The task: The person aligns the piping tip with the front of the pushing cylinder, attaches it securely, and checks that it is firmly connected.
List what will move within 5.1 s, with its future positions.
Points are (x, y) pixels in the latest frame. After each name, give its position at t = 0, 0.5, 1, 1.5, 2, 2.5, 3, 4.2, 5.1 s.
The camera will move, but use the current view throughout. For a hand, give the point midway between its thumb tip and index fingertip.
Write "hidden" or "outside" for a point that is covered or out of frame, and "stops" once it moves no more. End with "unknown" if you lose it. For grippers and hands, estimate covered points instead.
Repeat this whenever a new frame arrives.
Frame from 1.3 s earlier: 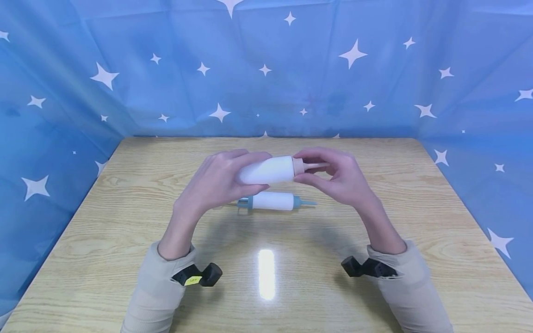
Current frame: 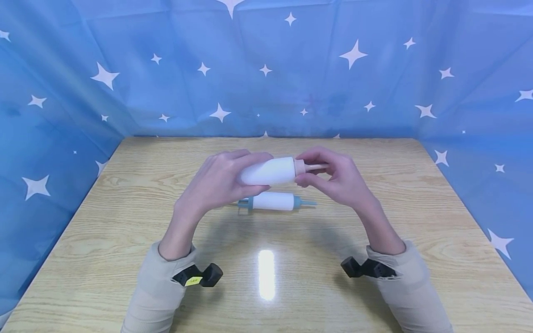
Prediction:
left hand: (275, 175) (275, 175) (275, 176) (275, 176) (274, 176) (275, 177) (273, 176) (275, 174) (263, 167)
right hand: (305, 172) (304, 169) (304, 173) (305, 174) (304, 172) (304, 172) (304, 172) (301, 169) (308, 161)

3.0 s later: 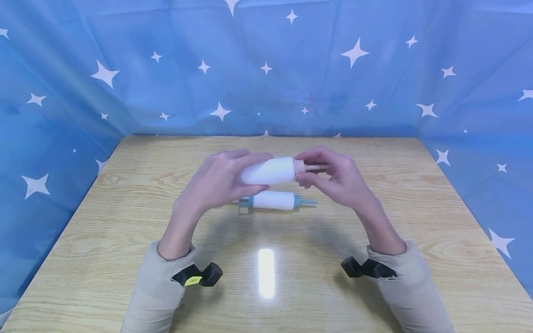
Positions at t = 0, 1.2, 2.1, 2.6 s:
white piping cylinder with pink plunger: (267, 171) (268, 170) (271, 163) (274, 160)
pink piping tip with long nozzle: (307, 167) (308, 166) (314, 160) (317, 157)
left hand: (274, 175) (276, 173) (264, 166) (257, 163)
right hand: (305, 171) (302, 168) (310, 161) (314, 159)

